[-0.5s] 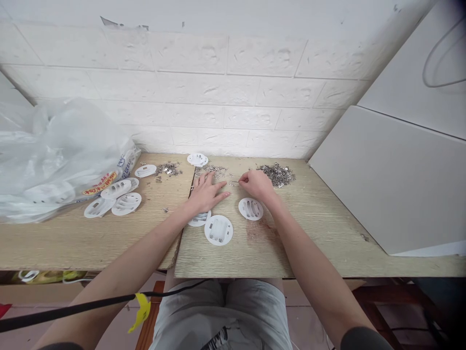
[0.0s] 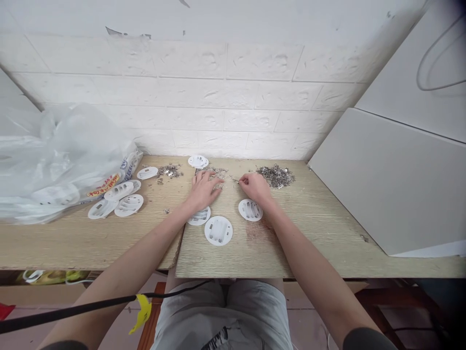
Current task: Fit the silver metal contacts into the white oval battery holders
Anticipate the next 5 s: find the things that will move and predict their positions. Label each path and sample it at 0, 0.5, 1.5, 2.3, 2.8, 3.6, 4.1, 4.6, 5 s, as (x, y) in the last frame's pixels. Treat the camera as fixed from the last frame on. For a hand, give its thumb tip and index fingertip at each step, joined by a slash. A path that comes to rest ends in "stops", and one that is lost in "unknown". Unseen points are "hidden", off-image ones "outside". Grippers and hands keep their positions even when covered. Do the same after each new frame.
small silver metal contact: (237, 181) (236, 179) (237, 179) (236, 178) (236, 179) (236, 179) (228, 178) (225, 177) (224, 180)
small silver spring contact: hidden hidden hidden (219, 190) (220, 190) (220, 189) (221, 181) stops
left hand: (220, 189)/(223, 183) (223, 189)/(223, 188) (214, 187)/(214, 186) (219, 193)/(221, 191) (219, 192)/(220, 190) (219, 190)/(219, 192) (221, 185)/(220, 174) (222, 181)/(221, 184) (220, 183)/(221, 184)
right hand: (241, 182)/(240, 184) (239, 180)/(240, 183) (240, 181)/(239, 181) (239, 181)/(239, 182) (239, 181)/(239, 182) (239, 182)/(238, 181) (230, 179)/(229, 180) (228, 178)/(227, 181) (226, 179)/(224, 184)

